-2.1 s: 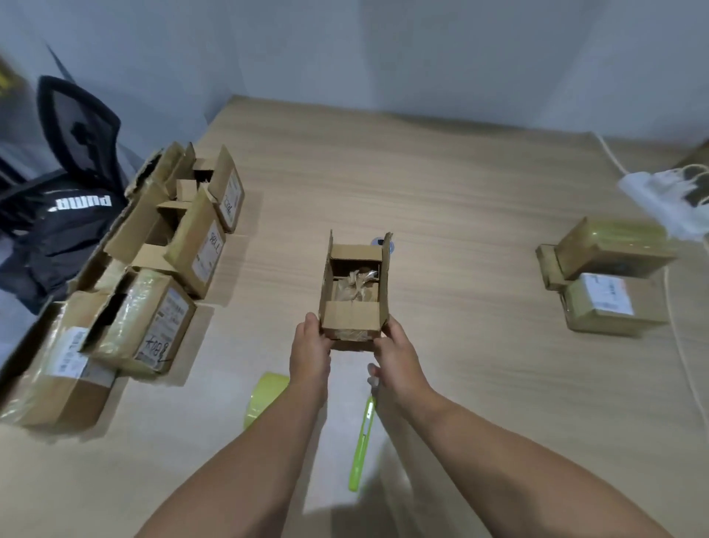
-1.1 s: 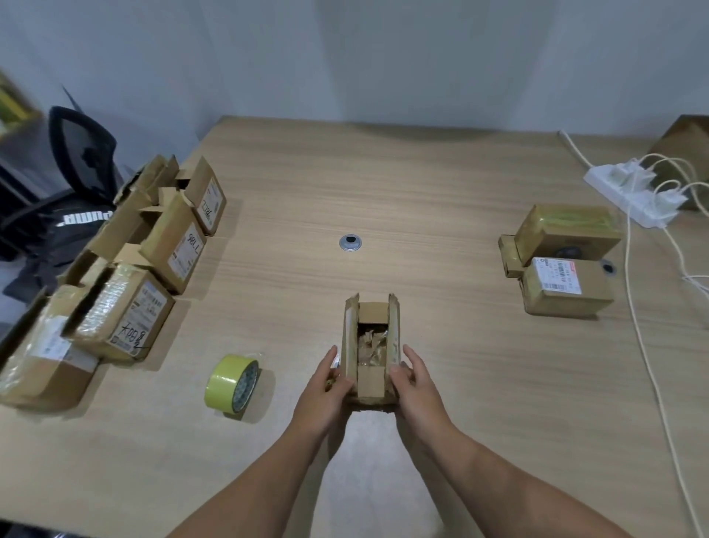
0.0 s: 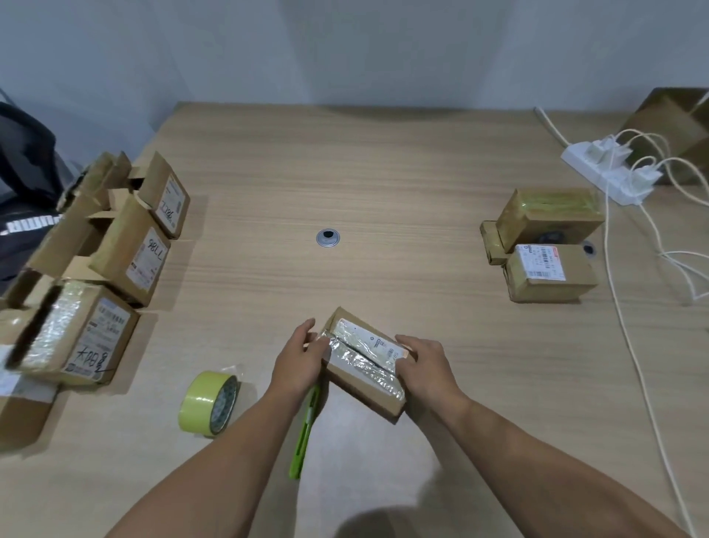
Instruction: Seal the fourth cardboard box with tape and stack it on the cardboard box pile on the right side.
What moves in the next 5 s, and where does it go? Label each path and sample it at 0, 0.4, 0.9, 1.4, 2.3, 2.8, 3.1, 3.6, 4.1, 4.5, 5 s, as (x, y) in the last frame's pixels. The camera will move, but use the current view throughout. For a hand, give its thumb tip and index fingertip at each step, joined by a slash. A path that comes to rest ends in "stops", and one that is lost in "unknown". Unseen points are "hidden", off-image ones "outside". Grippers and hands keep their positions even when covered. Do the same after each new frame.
small cardboard box: (367, 364) (364, 364) (355, 368) (337, 370) (351, 366) stops
yellow-green tape roll: (208, 404) (208, 404) (208, 404) (208, 404) (208, 404) (217, 404) (220, 405) (224, 411) (215, 411) (205, 397) (237, 369)
left hand: (323, 335)/(314, 318) (320, 355)/(323, 346) (305, 357)/(299, 346) (276, 362)/(275, 353) (165, 380)/(176, 378) (203, 356)/(209, 373) (210, 369)/(218, 372) (211, 371)/(215, 370) (213, 371)/(216, 370) (210, 356)/(216, 361) (247, 324)/(253, 332)
right hand: (402, 364)/(397, 338) (408, 349)/(408, 350) (403, 346)/(411, 334) (370, 342)/(366, 324) (236, 370)/(233, 382) (237, 373)/(234, 384) (239, 379)/(233, 382) (246, 368)/(249, 374) (229, 363)/(224, 369) (229, 340)/(222, 346) (289, 310)/(278, 301)

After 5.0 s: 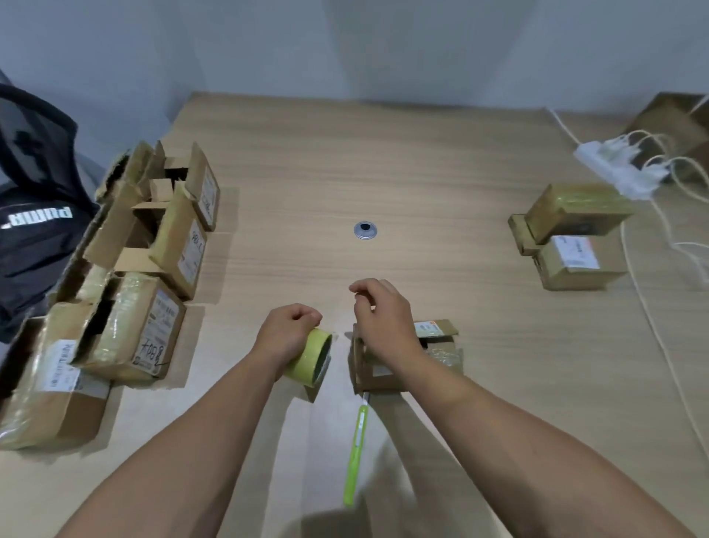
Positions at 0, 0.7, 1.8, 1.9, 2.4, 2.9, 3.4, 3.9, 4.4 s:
small cardboard box: (412, 355) (414, 358) (438, 377) (438, 377) (438, 377) (431, 381) (426, 372) (418, 372) (416, 363)
yellow-green tape roll: (310, 357) (385, 360) (424, 359) (423, 360) (431, 357) (433, 361) (444, 345) (433, 344) (403, 353)
left hand: (316, 313)/(323, 320) (404, 320)/(411, 331) (452, 347)/(436, 344) (451, 347)/(436, 343) (448, 334)/(448, 333) (455, 327)/(448, 332) (454, 330)/(447, 340) (436, 330)/(427, 348) (407, 340)/(391, 353)
right hand: (366, 298)/(351, 289) (440, 356)/(439, 342) (470, 339)/(454, 355) (468, 338)/(454, 357) (458, 347)/(466, 363) (460, 352)/(447, 341) (457, 341)/(448, 320) (437, 323)/(426, 321) (436, 324)/(427, 329)

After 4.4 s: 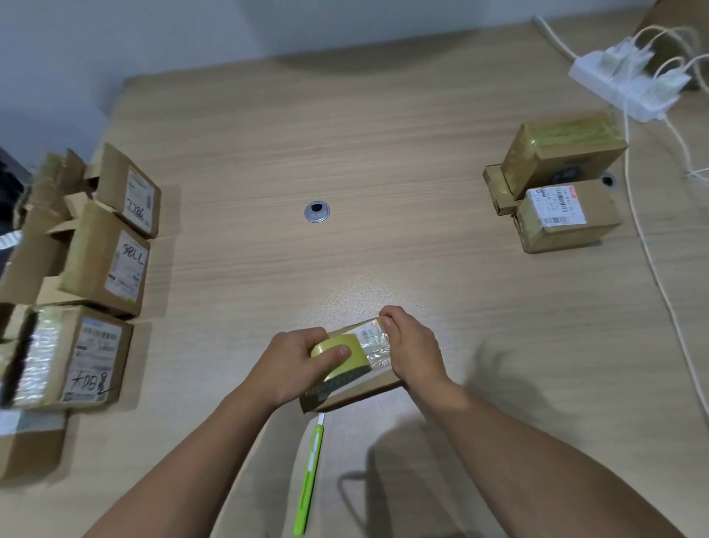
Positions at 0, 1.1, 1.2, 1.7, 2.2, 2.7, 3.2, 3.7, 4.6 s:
small cardboard box: (359, 366) (351, 368) (352, 368) (344, 366) (340, 363) (339, 363) (345, 360) (346, 359) (399, 367)
yellow-green tape roll: (340, 359) (320, 372) (319, 374) (294, 375) (269, 372) (262, 382) (276, 376) (261, 353) (358, 324)
left hand: (343, 345)/(321, 364) (329, 358)/(324, 372) (316, 363)/(313, 375) (310, 358)/(278, 376) (280, 354)/(249, 370) (278, 360)/(252, 379) (292, 357)/(267, 379) (255, 341)/(266, 335) (354, 300)/(346, 307)
right hand: (387, 316)/(379, 322) (378, 318)/(377, 324) (377, 317)/(377, 324) (378, 316)/(378, 324) (380, 315)/(380, 321) (380, 315)/(379, 322) (390, 315)/(385, 322) (398, 322)/(386, 330) (408, 294)/(396, 282)

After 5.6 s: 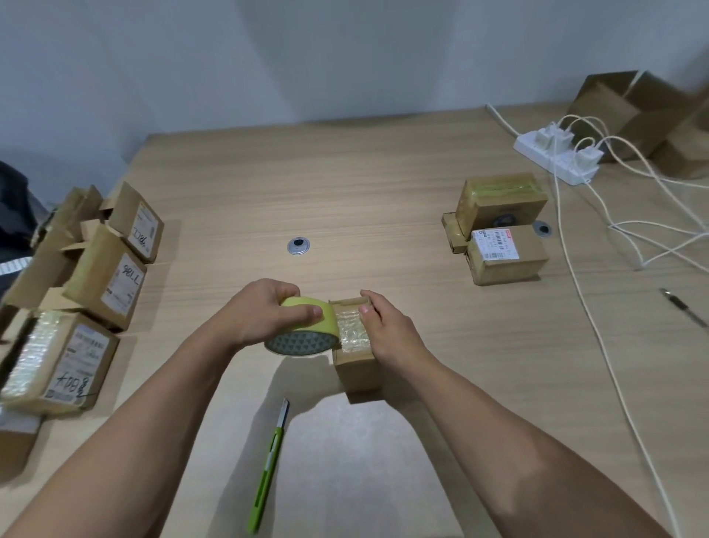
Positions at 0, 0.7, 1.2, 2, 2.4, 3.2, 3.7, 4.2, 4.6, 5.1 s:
small cardboard box: (357, 348) (360, 347) (370, 350) (349, 380) (357, 364) (347, 365) (339, 363) (340, 362) (351, 361) (354, 358)
yellow-green tape roll: (302, 327) (308, 345) (325, 336) (375, 350) (329, 347) (313, 345) (280, 346) (279, 357) (291, 354) (292, 351)
left hand: (320, 309)/(293, 321) (328, 330)/(303, 340) (325, 327)/(327, 325) (382, 340)/(363, 349) (346, 339)/(323, 344) (313, 333)/(297, 351) (301, 332)/(273, 339) (303, 340)/(277, 348) (292, 338)/(292, 344) (287, 335)/(292, 336)
right hand: (365, 303)/(362, 290) (369, 305)/(365, 288) (391, 309)/(388, 293) (391, 345)/(394, 331) (394, 341)/(402, 330) (364, 332)/(361, 336) (370, 338)/(367, 343) (368, 335)/(366, 341) (380, 332)/(375, 337) (385, 330)/(379, 336)

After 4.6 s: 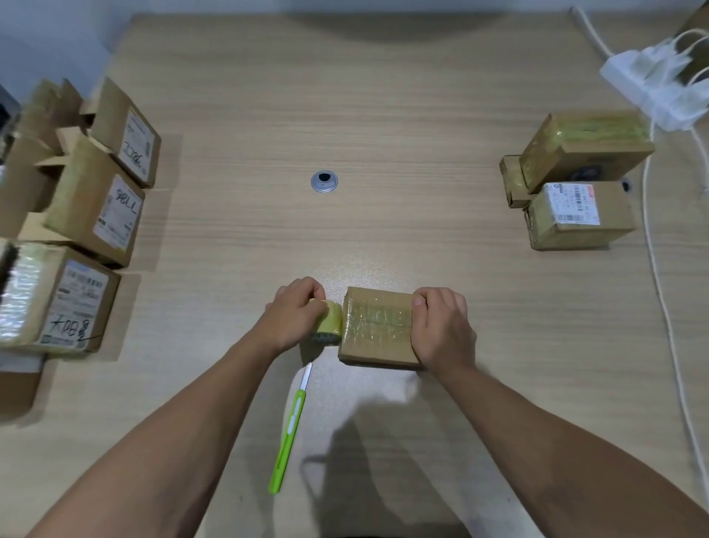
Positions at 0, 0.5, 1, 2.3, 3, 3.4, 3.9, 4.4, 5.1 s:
green utility knife: (291, 428) (291, 428) (291, 428) (291, 428) (307, 377) (318, 328) (330, 326) (326, 344) (320, 330)
left hand: (322, 301)/(322, 306) (316, 295)/(320, 295) (323, 299)/(322, 301) (304, 382)/(289, 396) (308, 385)/(297, 386) (315, 332)/(309, 324) (322, 326)/(307, 331) (313, 346)/(306, 351) (308, 329)/(293, 336)
right hand: (423, 299)/(415, 303) (429, 297)/(420, 303) stops

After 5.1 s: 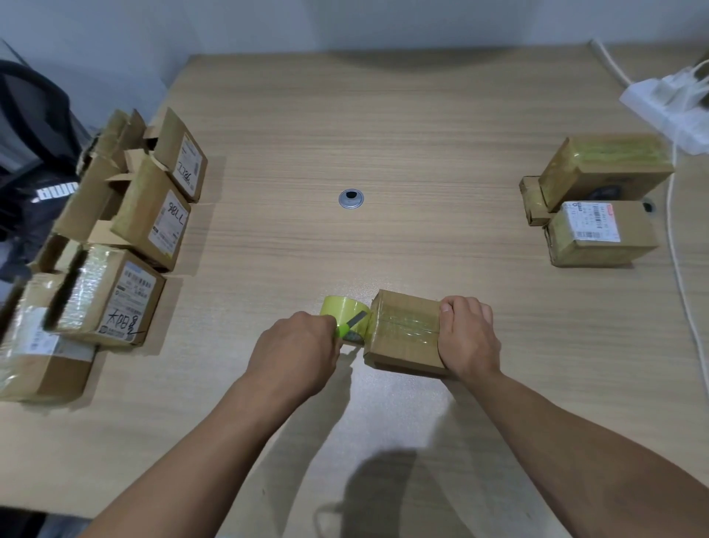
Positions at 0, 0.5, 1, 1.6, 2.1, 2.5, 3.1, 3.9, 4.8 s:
small cardboard box: (412, 332) (411, 331) (412, 329) (409, 330) (411, 329) (413, 329) (408, 339) (427, 339) (427, 339)
yellow-green tape roll: (345, 317) (345, 317) (345, 317) (345, 317) (353, 317) (353, 317) (297, 335) (292, 372) (218, 358)
green utility knife: (345, 329) (360, 326) (335, 353) (333, 391) (306, 405) stops
left hand: (334, 327)/(320, 334) (335, 335)/(337, 330) (331, 352)/(316, 356) (327, 384)/(310, 379) (357, 318)/(373, 300) (360, 318)/(372, 307) (316, 311)/(319, 321) (287, 336)/(297, 337) (196, 366)/(208, 369)
right hand: (451, 303)/(441, 308) (451, 303)/(441, 307) (452, 303)/(443, 307) (446, 304)/(439, 308) (449, 305)/(443, 311) (451, 306)/(444, 309) (439, 311)/(436, 313) (294, 337)/(298, 342) (233, 316)/(224, 322)

